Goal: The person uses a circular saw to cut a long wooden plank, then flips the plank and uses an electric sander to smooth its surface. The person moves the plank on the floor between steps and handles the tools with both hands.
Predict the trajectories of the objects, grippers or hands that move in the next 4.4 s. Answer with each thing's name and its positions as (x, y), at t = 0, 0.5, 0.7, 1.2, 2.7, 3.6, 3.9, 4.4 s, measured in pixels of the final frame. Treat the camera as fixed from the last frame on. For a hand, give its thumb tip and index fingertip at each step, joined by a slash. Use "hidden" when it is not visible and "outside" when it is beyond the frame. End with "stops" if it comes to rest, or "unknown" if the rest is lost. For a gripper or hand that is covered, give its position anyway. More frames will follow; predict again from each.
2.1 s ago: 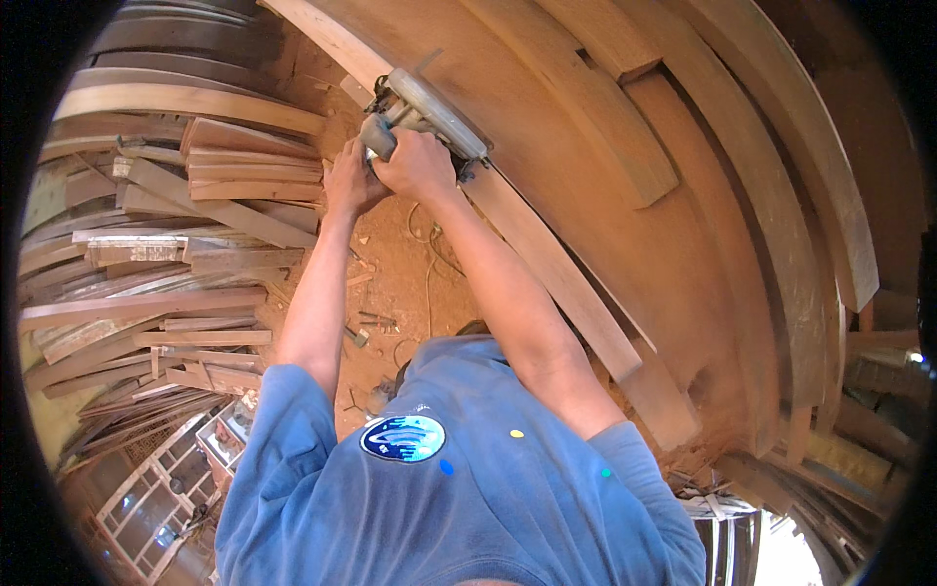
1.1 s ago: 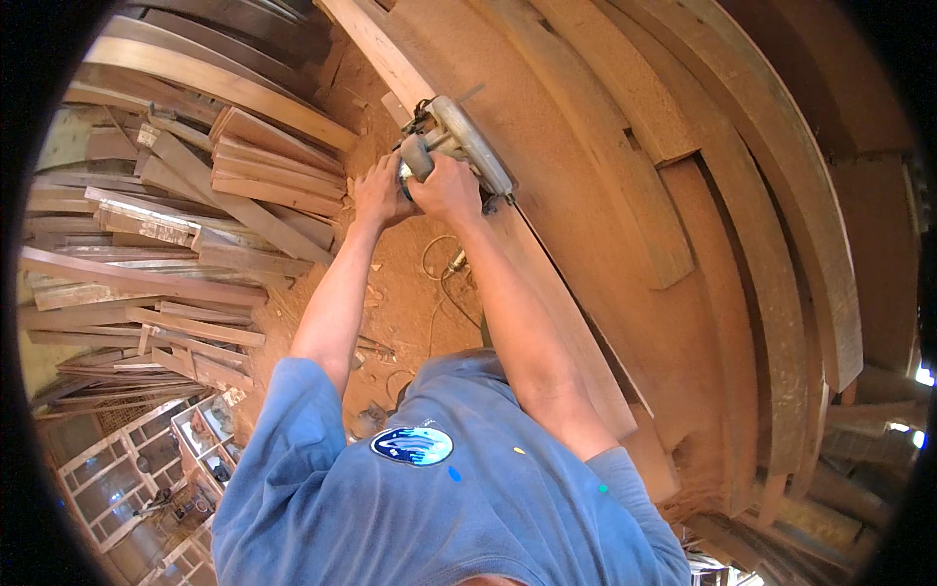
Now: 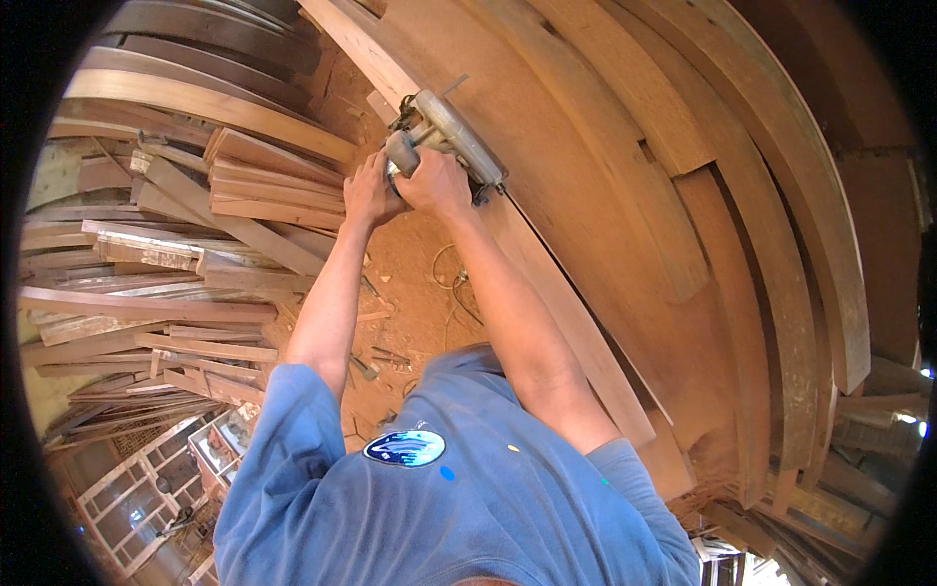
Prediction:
left hand: (408, 194)/(388, 152) (402, 192)/(387, 149) (404, 191)/(386, 148) (403, 190)/(385, 147) (401, 192)/(380, 141) (398, 191)/(376, 140) (395, 188)/(375, 141) (390, 180)/(373, 142)
right hand: (399, 175)/(415, 167) (396, 175)/(414, 166) (394, 176)/(412, 167) (392, 172)/(411, 163) (385, 171)/(405, 161) (381, 171)/(402, 161) stops

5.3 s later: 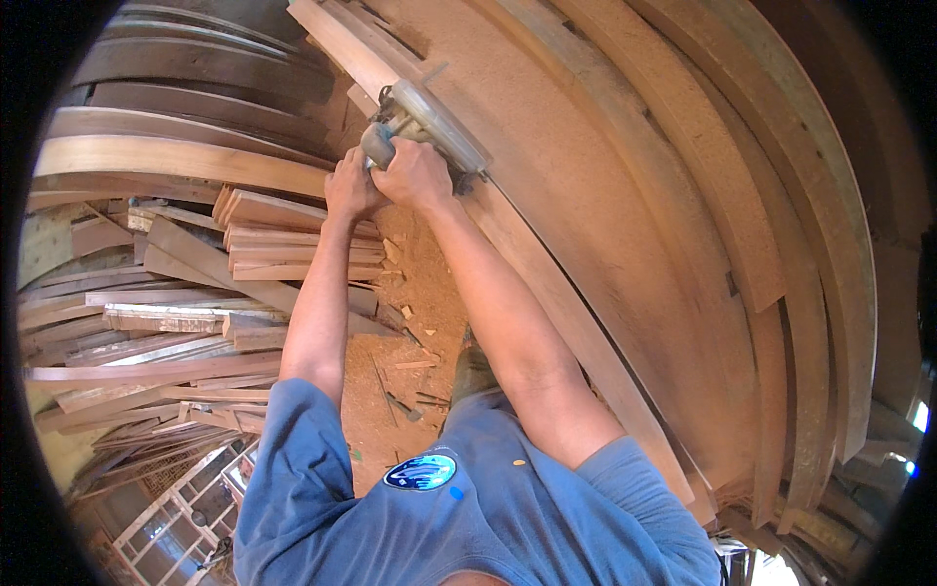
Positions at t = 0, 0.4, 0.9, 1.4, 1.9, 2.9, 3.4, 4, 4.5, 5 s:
left hand: (390, 187)/(369, 147) (386, 185)/(368, 149) (392, 192)/(368, 149) (392, 190)/(368, 146) (388, 191)/(367, 145) (379, 177)/(361, 145) (373, 178)/(356, 137) (385, 194)/(356, 141) (376, 188)/(347, 133) (367, 184)/(342, 130)
right hand: (374, 166)/(393, 156) (375, 166)/(390, 156) (369, 164)/(390, 155) (373, 164)/(388, 155) (371, 165)/(389, 153) (363, 162)/(385, 154) (363, 173)/(384, 160) (369, 187)/(389, 170) (359, 181)/(379, 165) (352, 183)/(372, 165)

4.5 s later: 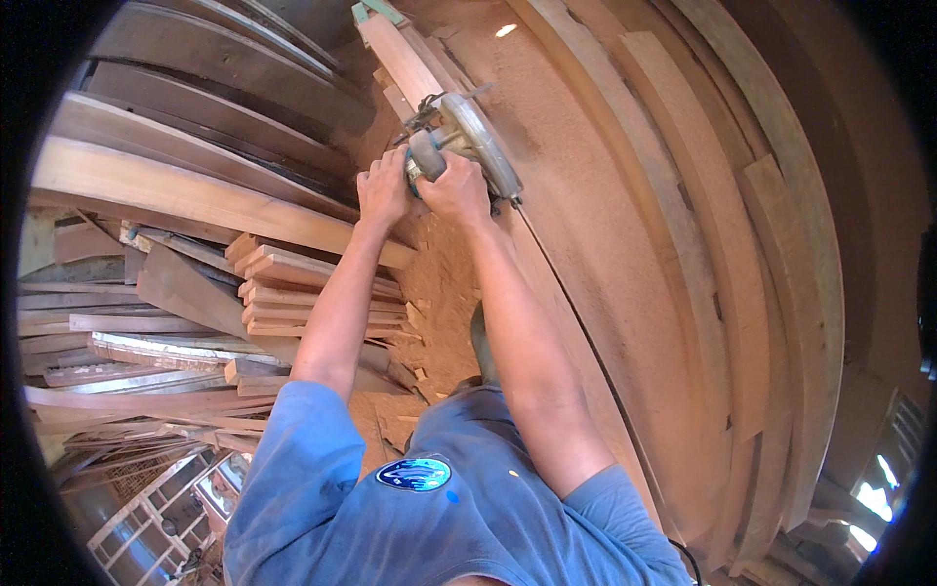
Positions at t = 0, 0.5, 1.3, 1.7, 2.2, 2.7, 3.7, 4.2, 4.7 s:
left hand: (420, 198)/(405, 145) (412, 195)/(400, 143) (402, 182)/(400, 143) (411, 192)/(402, 143) stops

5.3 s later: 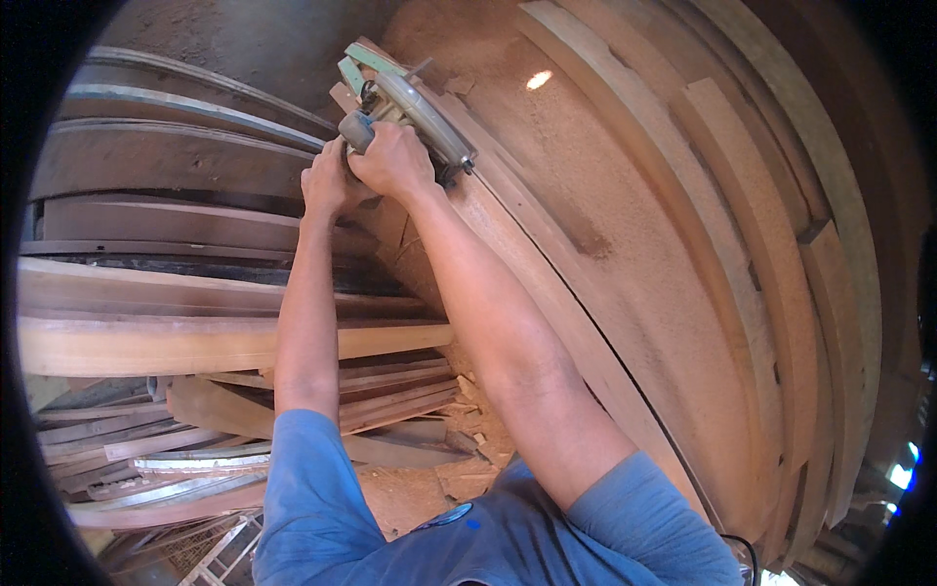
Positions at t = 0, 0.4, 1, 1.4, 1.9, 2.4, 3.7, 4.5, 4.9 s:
blue and silver circular saw: (406, 126) (407, 125) (409, 133) (408, 135) (406, 126) (405, 123) outside (463, 547) (476, 560)
thin wooden offcut strip: hidden hidden (572, 276) (572, 276) (572, 276) (572, 276) (682, 422) (762, 486) outside
left hand: (376, 188)/(349, 135) (363, 178)/(347, 144) (357, 178)/(345, 151) (356, 177)/(345, 153) (359, 176)/(344, 147) (365, 165)/(351, 134) (636, 336)/(649, 315) (762, 422)/(744, 395) outside/(725, 578)
right hand: (355, 152)/(372, 143) (356, 154)/(372, 145) (361, 160)/(373, 155) (360, 159)/(373, 155) (360, 150)/(371, 147) (359, 153)/(371, 144) outside (468, 549)/(465, 542) (482, 563)/(470, 557)

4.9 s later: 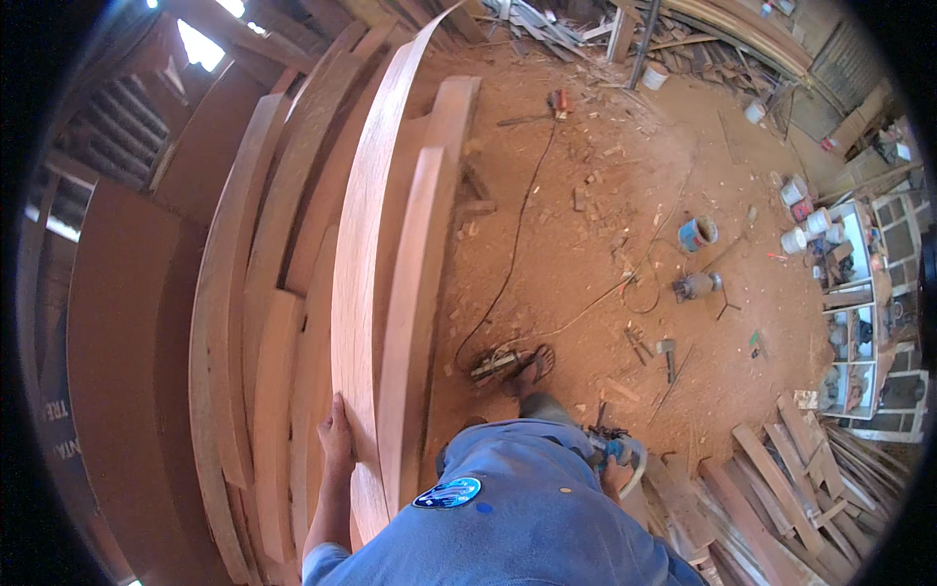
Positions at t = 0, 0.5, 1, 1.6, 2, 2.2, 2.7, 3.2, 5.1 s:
blue and silver circular saw: (618, 454) (645, 396) (679, 324) (687, 312) (700, 252) (693, 204) (647, 143) (608, 154) hidden
long thick wooden plank: (406, 344) (406, 344) (406, 344) (406, 344) (406, 344) (349, 286) (289, 329) (277, 378) (440, 344)
thin wooden offcut strip: (357, 271) (445, 191) (449, 63) outside outside outside hidden hidden hidden
left hand: (335, 397)/(350, 425) (425, 327)/(433, 358) (456, 20)/(457, 32) (602, 105)/(593, 102) (489, 164)/(479, 173) (469, 126)/(454, 128) (383, 149)/(355, 163) (341, 183)/(335, 200) (404, 422)/(370, 408)
right hand: (611, 456)/(623, 454) (633, 396)/(649, 400) (680, 319)/(691, 332) (677, 303)/(683, 322) (696, 242)/(701, 251) (688, 201)/(697, 201) (634, 147)/(635, 135) (590, 164)/(585, 158) (421, 229)/(381, 238)

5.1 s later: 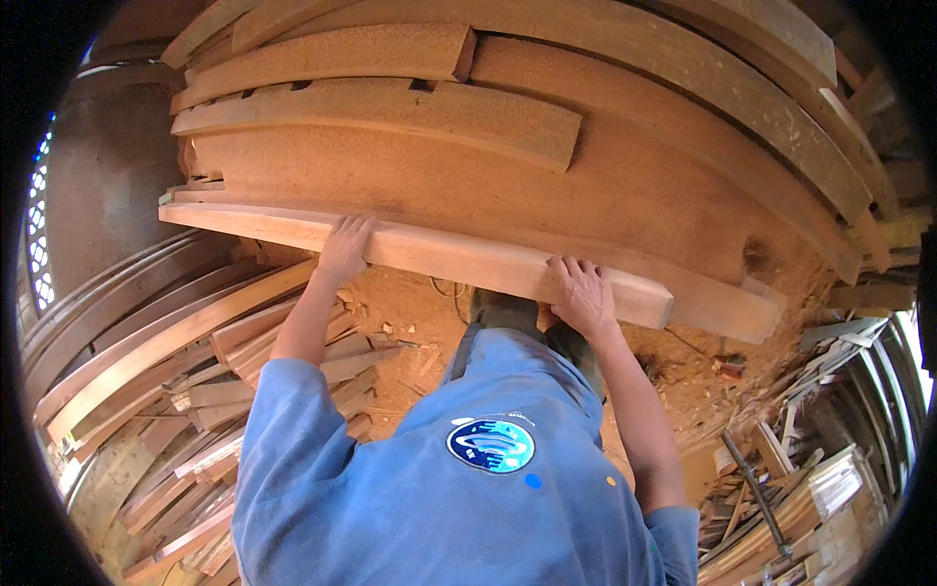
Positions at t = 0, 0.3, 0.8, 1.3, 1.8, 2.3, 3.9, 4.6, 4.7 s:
long thick wooden plank: (454, 258) (471, 249) (398, 249) (387, 251) (445, 241) (464, 210) stops
orange electric sander: (729, 366) (729, 366) (729, 366) (729, 366) (729, 366) (729, 366) (733, 371) (773, 421) (783, 447)
left hand: (363, 255)/(372, 217) (401, 253)/(417, 226) (469, 301)/(507, 243) (443, 285)/(471, 239) (394, 255)/(394, 205) (581, 320)/(601, 262) (754, 318)/(761, 291) (760, 333)/(771, 306) (761, 360)/(767, 336)
right hand: (557, 306)/(557, 256) (612, 302)/(611, 267) (658, 345)/(672, 303) (637, 331)/(652, 275) (586, 312)/(607, 278) (603, 454)/(598, 449) (734, 375)/(729, 378) (789, 429)/(784, 417) (802, 449)/(795, 437)

